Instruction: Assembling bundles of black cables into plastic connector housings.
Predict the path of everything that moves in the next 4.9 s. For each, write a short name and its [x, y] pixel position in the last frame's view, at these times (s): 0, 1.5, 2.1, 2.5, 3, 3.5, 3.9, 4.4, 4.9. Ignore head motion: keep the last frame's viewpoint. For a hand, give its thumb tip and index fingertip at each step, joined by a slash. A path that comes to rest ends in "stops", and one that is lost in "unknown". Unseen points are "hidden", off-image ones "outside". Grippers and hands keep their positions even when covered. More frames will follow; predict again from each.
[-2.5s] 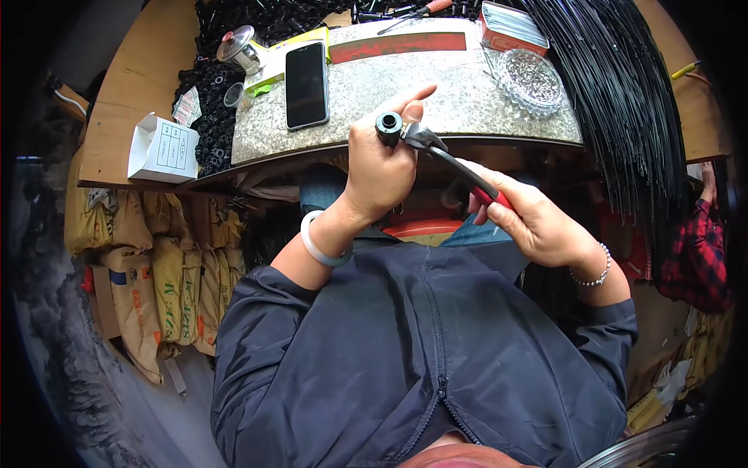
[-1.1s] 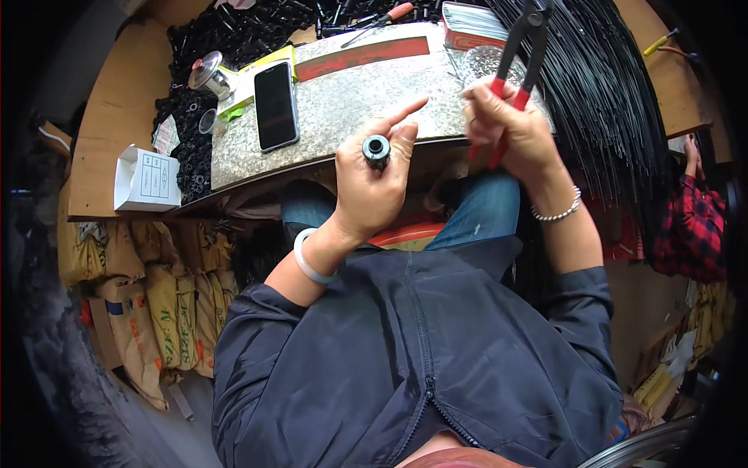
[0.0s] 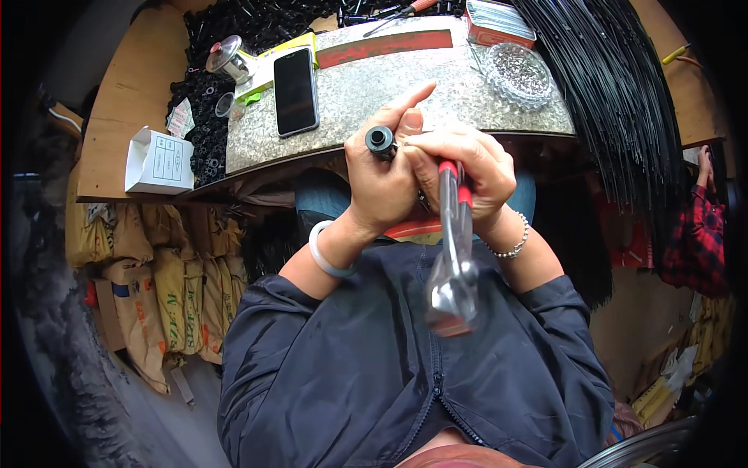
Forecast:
red-handled pincers: [453, 240] [456, 142] [451, 123] [468, 85] [470, 96] [491, 111] stops
black rod bundle with round connector: [380, 142] [357, 102] [352, 89] [331, 89] [438, 86] [237, 284] hidden hidden hidden
left hand: [416, 116]/[425, 87] [393, 77]/[410, 67] [392, 64]/[413, 59] [369, 25]/[392, 15] [417, 182]/[403, 160] [263, 304]/[243, 300] [338, 291]/[313, 276] [296, 211]/[292, 199] [331, 206]/[331, 193]
right hand: [412, 157]/[416, 141] [487, 182]/[461, 152] [482, 160]/[476, 161] [498, 132]/[489, 106] [489, 116]/[496, 94] [458, 164]/[437, 136] [466, 170]/[453, 137] [635, 95]/[646, 86] [634, 69]/[645, 71]

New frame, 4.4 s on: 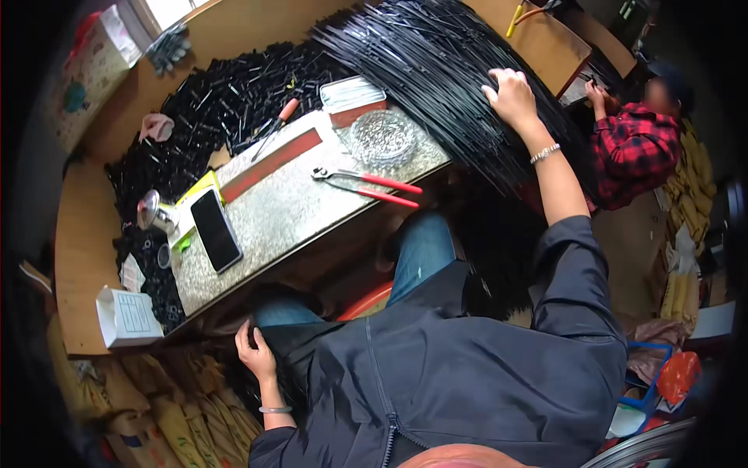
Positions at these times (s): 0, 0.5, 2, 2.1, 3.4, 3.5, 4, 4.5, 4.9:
bundle of thin black rods: hidden hidden [318, 55] [300, 72] [274, 190] [276, 188] [275, 190] [269, 197] [261, 198]
left hand: [256, 332]/[248, 323] [280, 317]/[275, 306] [348, 114]/[259, 55] [342, 99]/[264, 46] [241, 139]/[255, 108] [245, 137]/[259, 108] [249, 140]/[262, 111] [247, 149]/[263, 119] [242, 156]/[259, 125]
right hand: [486, 87]/[493, 72] [480, 63]/[491, 57] [365, 70]/[346, 76] [356, 84]/[337, 86] [494, 64]/[498, 64] [497, 58]/[501, 57] [483, 56]/[490, 57] [469, 66]/[470, 65] [465, 64]/[467, 63]

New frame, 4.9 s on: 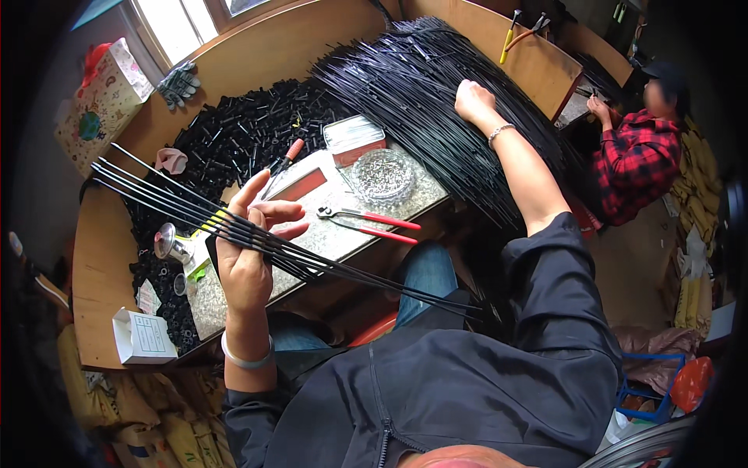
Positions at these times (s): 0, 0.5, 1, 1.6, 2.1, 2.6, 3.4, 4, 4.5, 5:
bundle of thin black rods: [269, 243] [264, 240] [249, 202] [217, 268] [238, 265] [299, 203] [302, 252] [290, 261] stops
a few thin black rods: hidden [413, 42] [311, 127] hidden hidden hidden hidden hidden hidden hidden
left hand: [250, 207]/[265, 176] [255, 205]/[261, 173] [269, 171]/[243, 138] [272, 215]/[246, 177] [290, 228]/[294, 206] [318, 243]/[324, 234] [336, 276]/[345, 258] [281, 270]/[250, 233] [242, 252]/[206, 234] [312, 301]/[297, 242]
right hand: [462, 96]/[465, 94] [443, 52]/[460, 51] [376, 154]/[374, 161] [363, 269]/[345, 283] [372, 273]/[351, 301] [403, 281]/[400, 301] [362, 287]/[362, 271] [362, 145]/[362, 137] [355, 136]/[355, 131] [356, 131]/[356, 127]

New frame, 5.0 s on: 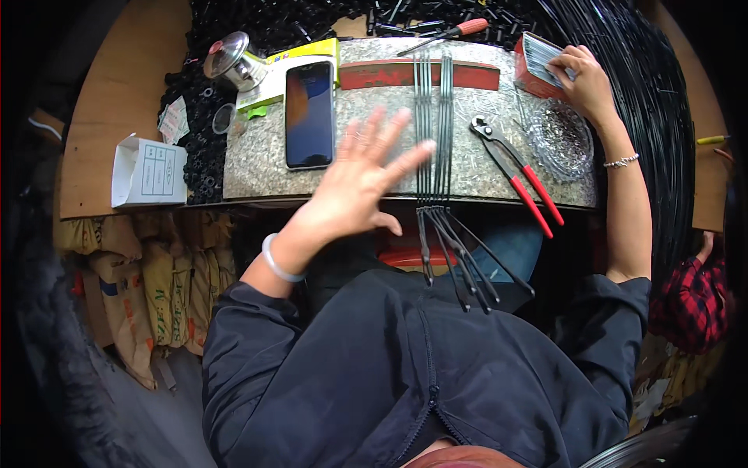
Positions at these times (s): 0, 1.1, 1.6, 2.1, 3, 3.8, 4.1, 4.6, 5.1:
left hand: [397, 217]/[429, 142] [441, 204]/[489, 210] [440, 203]/[489, 208] [443, 204]/[490, 208] [441, 206]/[488, 208] [442, 201]/[488, 204] [444, 203]/[489, 205] [446, 209]/[485, 203] [448, 208]/[487, 204]
right hand: [555, 65]/[555, 60] [453, 60]/[456, 55] [454, 59]/[456, 57] [453, 59]/[455, 58] [447, 59]/[449, 54] [441, 48]/[434, 34] [537, 55]/[542, 52] [479, 37]/[482, 37] [445, 52]/[448, 50]

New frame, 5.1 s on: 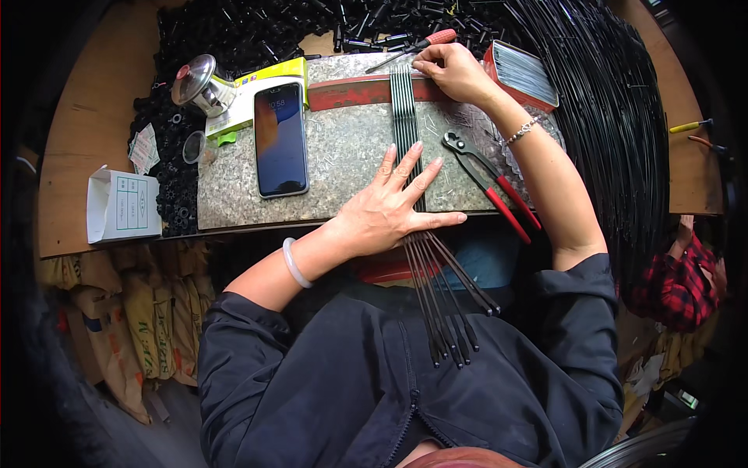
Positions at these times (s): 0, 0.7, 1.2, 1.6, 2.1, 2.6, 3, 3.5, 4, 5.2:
bundle of thin black rods: [414, 216] [413, 217] [413, 216] [413, 216] [414, 215] [415, 198] [445, 225] [442, 234] stops
thin silver wire: hidden hidden hidden hidden hidden hidden hidden [517, 271] [502, 279] [476, 324]
right hand: [416, 65]/[418, 62] [413, 64]/[417, 63] [411, 64]/[414, 65] [412, 67]/[411, 66] [402, 62]/[399, 60] [517, 69]/[520, 66] [533, 57]/[534, 56] [546, 271]/[556, 273] [532, 279]/[539, 280] [474, 356]/[523, 302]

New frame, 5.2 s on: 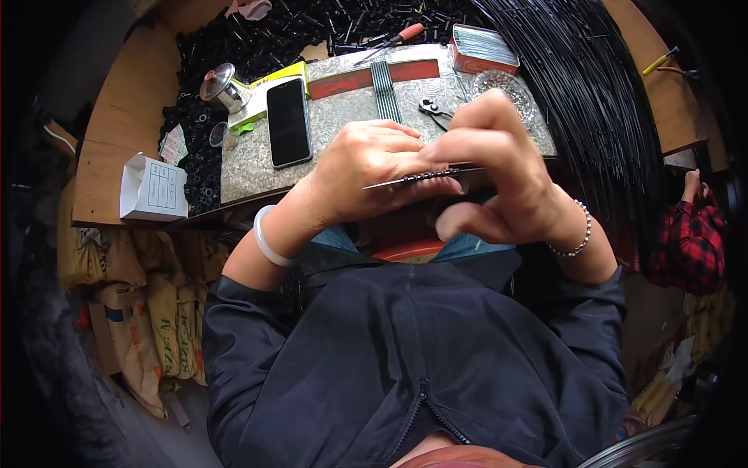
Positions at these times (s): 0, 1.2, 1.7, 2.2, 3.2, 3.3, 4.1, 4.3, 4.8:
bundle of thin black rods: [403, 152] hidden [420, 202] [439, 269] [442, 257] [443, 256] [443, 266] [440, 273] [431, 294]
thin silver wire: hidden hidden hidden hidden [444, 173] [444, 172] [443, 177] [437, 184] [439, 204]
thin silver wire: [421, 177] hidden hidden hidden [459, 183] [460, 183] [460, 189] [456, 194] [432, 196]
pair of black plastic connector housings: hidden hidden hidden hidden [354, 17] [358, 15] [327, 33] [327, 111] [362, 186]
left hand: [439, 200]/[442, 166] [366, 252]/[346, 216] [509, 208]/[451, 30] [478, 225]/[489, 170] [360, 28]/[353, 16] [366, 27]/[357, 15] [337, 27]/[338, 31] [334, 109]/[347, 98] [387, 187]/[404, 188]
right hand: [440, 231]/[443, 136] [394, 223]/[401, 177] [392, 228]/[387, 231] [440, 218]/[425, 218] [451, 191]/[428, 209] [451, 191]/[429, 209] [452, 196]/[428, 213] [448, 203]/[424, 215] [433, 221]/[424, 222]

